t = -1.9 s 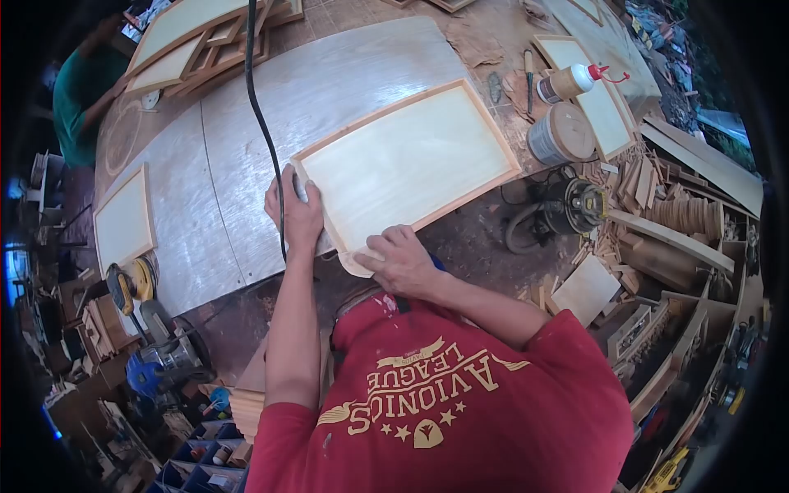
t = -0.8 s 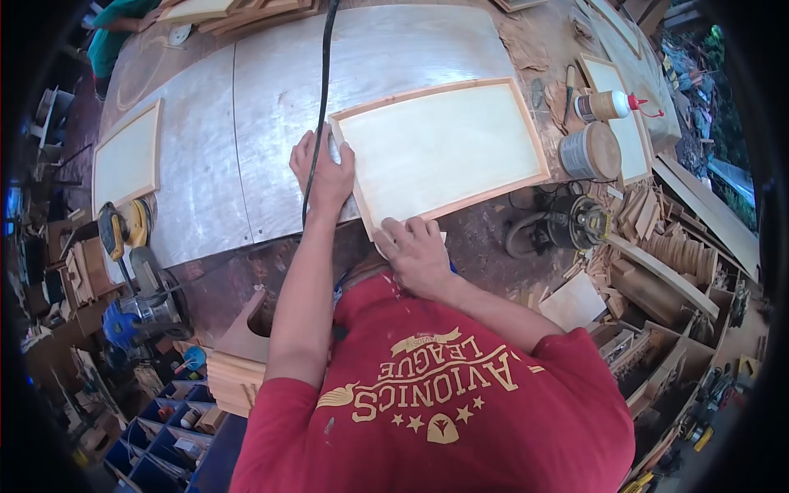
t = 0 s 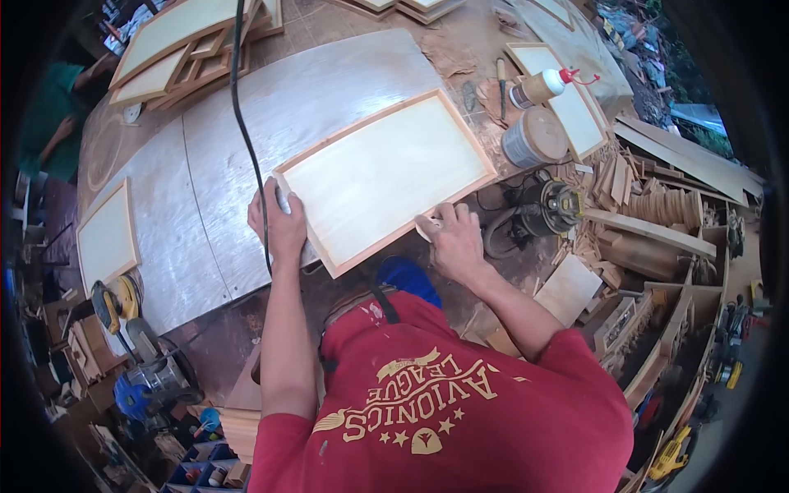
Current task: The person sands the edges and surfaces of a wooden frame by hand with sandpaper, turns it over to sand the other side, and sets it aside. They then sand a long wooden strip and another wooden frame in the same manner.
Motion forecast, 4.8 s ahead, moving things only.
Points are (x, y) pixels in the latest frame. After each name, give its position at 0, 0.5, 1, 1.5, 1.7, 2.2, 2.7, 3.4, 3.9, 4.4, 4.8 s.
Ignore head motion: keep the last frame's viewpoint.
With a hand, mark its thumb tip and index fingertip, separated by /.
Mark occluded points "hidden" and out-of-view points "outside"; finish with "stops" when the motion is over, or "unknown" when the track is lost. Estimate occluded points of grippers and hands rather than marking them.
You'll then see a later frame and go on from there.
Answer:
folded piece of sandpaper: (427, 228) (492, 184) (483, 190) (354, 274) (343, 285) (379, 264) (432, 230) (484, 198) (339, 283) (343, 281) (355, 278)
right hand: (436, 238)/(419, 220) (500, 193)/(492, 175) (483, 204)/(485, 182) (363, 292)/(351, 262) (351, 302)/(335, 273) (400, 273)/(382, 247) (447, 244)/(436, 212) (489, 216)/(488, 186) (353, 298)/(335, 269) (360, 293)/(339, 265) (375, 287)/(349, 259)

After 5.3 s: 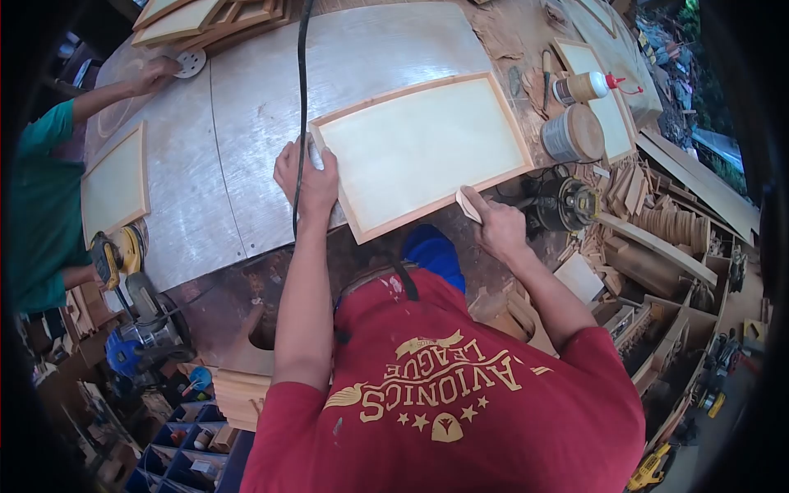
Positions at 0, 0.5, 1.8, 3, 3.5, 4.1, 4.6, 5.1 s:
rectangular wooden frame with pale panel: (422, 150) (426, 148) (411, 164) (431, 88) (431, 98) (476, 86) (468, 84) (463, 81)
folded piece of sandpaper: (469, 206) (519, 183) (517, 211) (452, 228) (405, 241) (479, 227) (479, 201) (476, 226)
left hand: (326, 154)/(307, 137) (326, 153)/(303, 135) (408, 202)/(390, 198) (432, 117)/(420, 87) (434, 130)/(422, 104) (476, 116)/(466, 91) (477, 113)/(461, 86) (464, 111)/(449, 92)
right hand: (472, 224)/(464, 190) (523, 197)/(524, 170) (517, 218)/(508, 199) (447, 238)/(440, 216) (399, 247)/(388, 226) (464, 229)/(453, 216) (465, 207)/(458, 194) (465, 221)/(455, 214)

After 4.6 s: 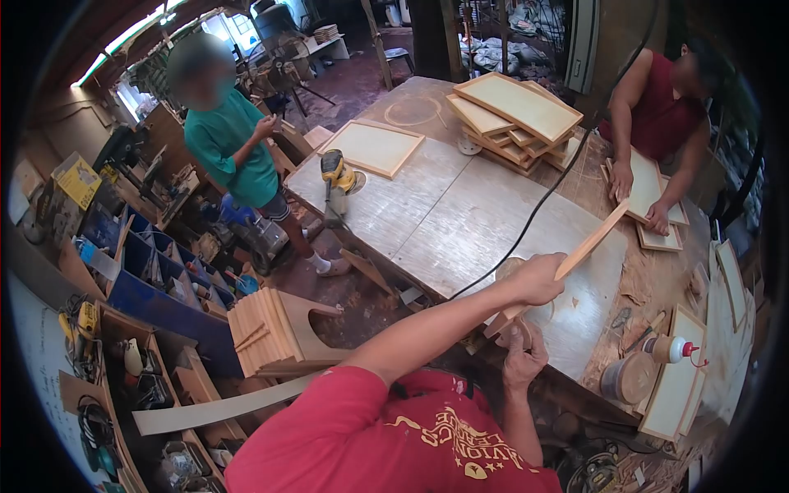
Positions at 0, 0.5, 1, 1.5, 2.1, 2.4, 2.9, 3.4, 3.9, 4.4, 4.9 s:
rectangular wooden frame with pale panel: (566, 266) (565, 264) (574, 268) (571, 269) (573, 282) (577, 286) (574, 280) (582, 266) (573, 274) stops
folded piece of sandpaper: (523, 334) (507, 335) (517, 337) (520, 340) (507, 337) (509, 337) (510, 331) (497, 338) (492, 342) (492, 341) (505, 334)
right hand: (513, 329)/(516, 321) (505, 327)/(504, 320) (508, 336)/(511, 327) (511, 341)/(512, 327) (500, 339)/(505, 321) (503, 337)/(508, 320) (501, 336)/(503, 318) (490, 340)/(492, 326) (484, 344)/(490, 332) (489, 343)/(483, 335) (500, 339)/(503, 318)

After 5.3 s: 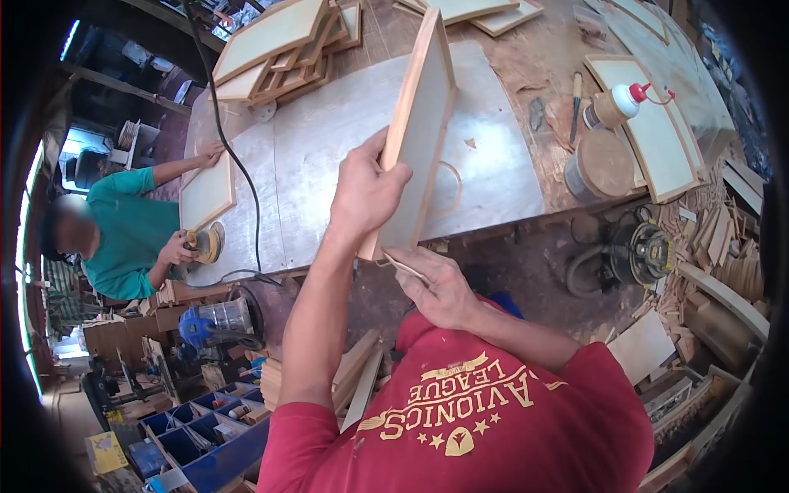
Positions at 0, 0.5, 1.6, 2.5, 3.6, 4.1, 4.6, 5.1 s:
rectangular wooden frame with pale panel: (415, 139) (413, 138) (417, 148) (406, 143) (408, 144) (404, 146) (384, 140) (312, 151)
folded piece of sandpaper: (406, 265) (404, 266) (420, 260) (412, 263) (422, 263) (421, 264) (422, 259) (441, 265)
left hand: (400, 164)/(399, 126) (398, 164)/(396, 126) (397, 167)/(395, 133) (383, 166)/(382, 133) (384, 164)/(384, 131) (378, 164)/(380, 132) (388, 249)/(377, 230) (250, 191)/(256, 171)
right hand: (404, 275)/(389, 248) (399, 275)/(388, 244) (418, 276)/(409, 251) (408, 273)/(397, 242) (422, 276)/(412, 248) (422, 275)/(410, 246) (421, 273)/(412, 238) (439, 277)/(425, 255)

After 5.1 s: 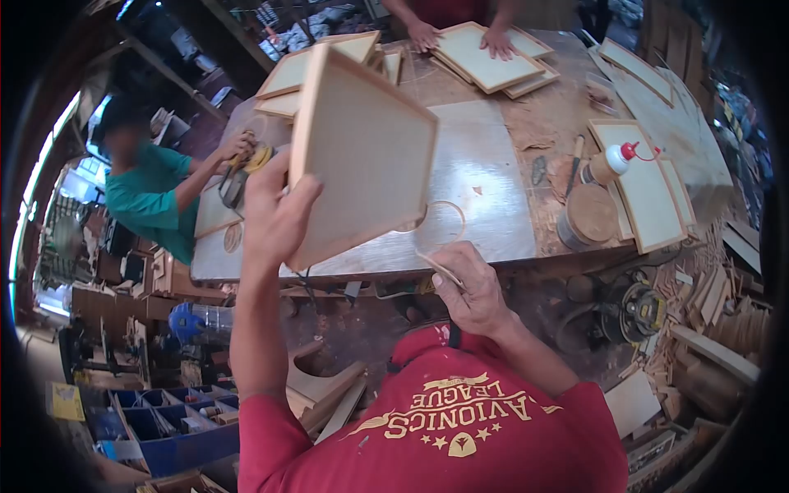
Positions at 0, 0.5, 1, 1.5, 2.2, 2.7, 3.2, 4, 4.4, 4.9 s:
rectangular wooden frame with pale panel: (360, 160) (418, 127) (425, 130) (425, 140) (427, 136) (421, 135) (425, 135) (405, 137) (384, 153) (438, 209)
folded piece of sandpaper: (439, 269) (388, 211) (396, 214) (415, 239) (420, 243) (419, 247) (411, 238) (406, 239) (358, 215) (449, 255)
left hand: (310, 176)/(313, 166) (403, 105)/(393, 108) (421, 104)/(410, 105) (415, 99)/(404, 102) (405, 93)/(402, 99) (393, 94)/(392, 102) (408, 95)/(402, 104) (387, 95)/(383, 104) (338, 108)/(340, 114) (369, 241)/(374, 225)
right hand: (436, 279)/(428, 258) (381, 223)/(373, 185) (390, 225)/(381, 187) (414, 243)/(406, 220) (423, 245)/(409, 221) (420, 258)/(412, 234) (402, 257)/(410, 224) (374, 274)/(402, 230) (356, 249)/(359, 202) (459, 275)/(448, 249)

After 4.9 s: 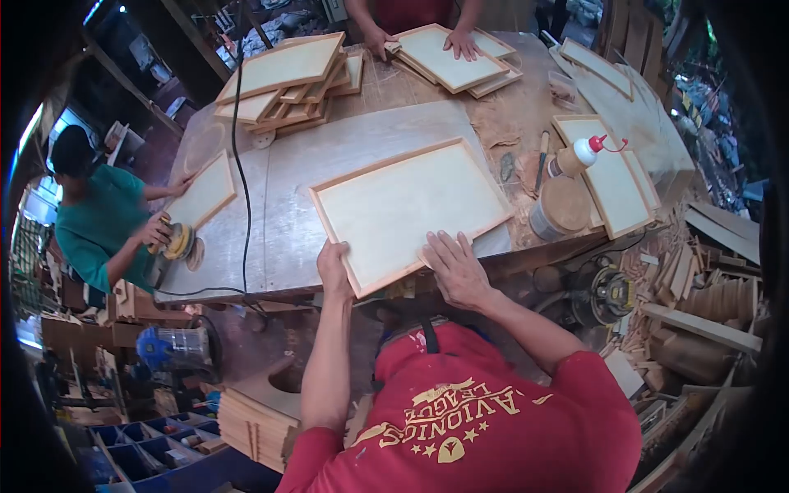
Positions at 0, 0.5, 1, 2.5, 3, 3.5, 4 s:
folded piece of sandpaper: (428, 255) (450, 229) (463, 227) (405, 252) (463, 226) (487, 220) (458, 244)
left hand: (344, 248)/(347, 230) (337, 232)/(322, 225) (337, 234)/(327, 226) stops
right hand: (439, 275)/(427, 249) (457, 239)/(448, 216) (455, 257)/(464, 228) (413, 280)/(409, 255) (476, 240)/(467, 230) (499, 230)/(493, 215) (468, 253)/(462, 238)

